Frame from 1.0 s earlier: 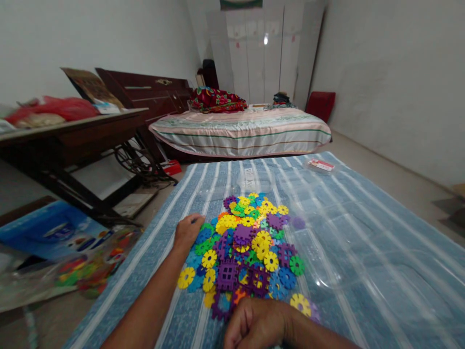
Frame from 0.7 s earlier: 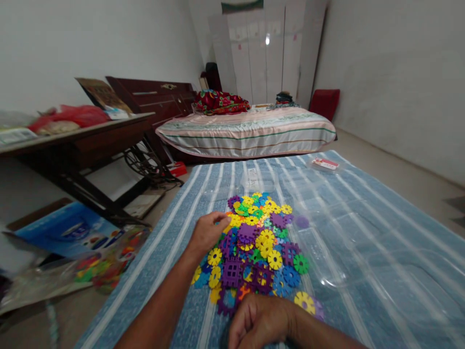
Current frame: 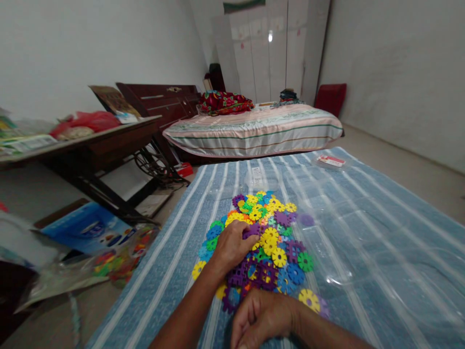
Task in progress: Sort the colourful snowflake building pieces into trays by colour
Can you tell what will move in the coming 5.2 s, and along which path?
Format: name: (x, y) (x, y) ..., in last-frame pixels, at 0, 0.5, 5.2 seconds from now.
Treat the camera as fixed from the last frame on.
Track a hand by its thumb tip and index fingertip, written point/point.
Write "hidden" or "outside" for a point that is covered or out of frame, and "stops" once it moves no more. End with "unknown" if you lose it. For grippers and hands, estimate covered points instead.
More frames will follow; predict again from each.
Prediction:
solid purple square piece: (251, 232) (244, 222) (317, 234)
left hand: (256, 238)/(252, 235) (240, 216)/(238, 231) (260, 219)/(256, 222)

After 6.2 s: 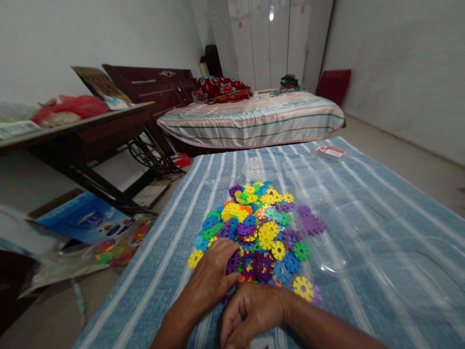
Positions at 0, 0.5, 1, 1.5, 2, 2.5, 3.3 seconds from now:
purple four-hole square piece: (233, 262) (296, 248) (333, 252) stops
purple square piece with round hole: (248, 265) (249, 265) (249, 266) (249, 266) (251, 270) (249, 264) (331, 235)
left hand: (234, 274)/(241, 250) (303, 262)/(302, 237) (323, 241)/(312, 227) (251, 273)/(252, 262) (249, 286)/(254, 257) (251, 280)/(254, 252) (266, 273)/(271, 263)

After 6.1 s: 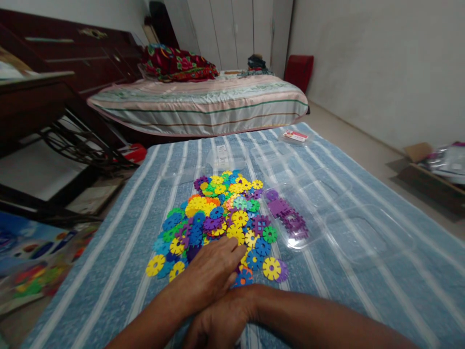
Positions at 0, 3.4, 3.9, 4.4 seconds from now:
small purple snowflake piece: (282, 271) (293, 253) hidden hidden
left hand: (230, 270)/(240, 268) (285, 254)/(283, 260) (263, 213)/(263, 221) (263, 234)/(259, 225)

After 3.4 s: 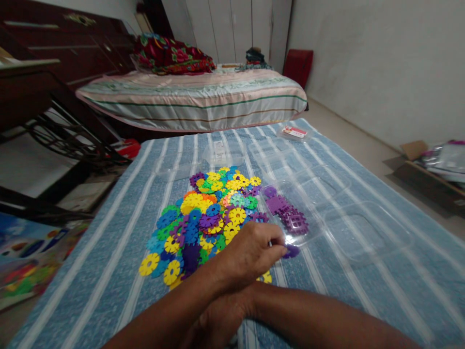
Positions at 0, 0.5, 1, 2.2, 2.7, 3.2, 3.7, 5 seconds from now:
dark violet solid square piece: (191, 257) (191, 257) (191, 257) (191, 257) (191, 257) (191, 257) (191, 257) (231, 223)
purple lattice square piece: (259, 219) hidden hidden (254, 228) (280, 214) hidden hidden hidden
left hand: (282, 252)/(281, 258) (261, 210)/(261, 218) (260, 232)/(256, 222) (250, 227)/(250, 224) (276, 212)/(276, 211) (265, 203)/(265, 205) (192, 236)/(190, 237) (221, 226)/(227, 214)

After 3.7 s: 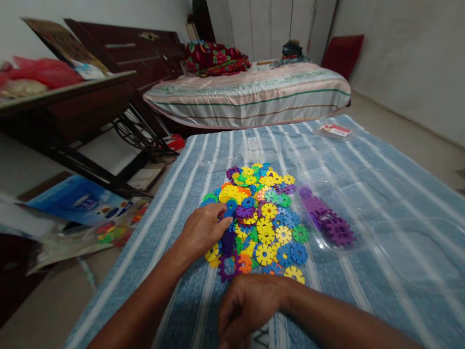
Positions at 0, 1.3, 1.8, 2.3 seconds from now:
dark violet solid square piece: (228, 240) (267, 213) (330, 227) (330, 227)
left hand: (230, 219)/(227, 220) (260, 214)/(264, 205) (315, 203)/(315, 195) (249, 224)/(250, 219)

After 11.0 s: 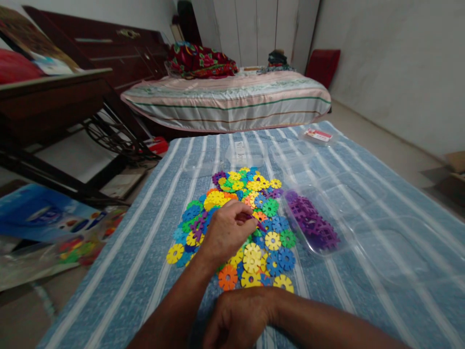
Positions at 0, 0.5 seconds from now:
left hand: (253, 221)/(254, 221) (313, 221)/(308, 219)

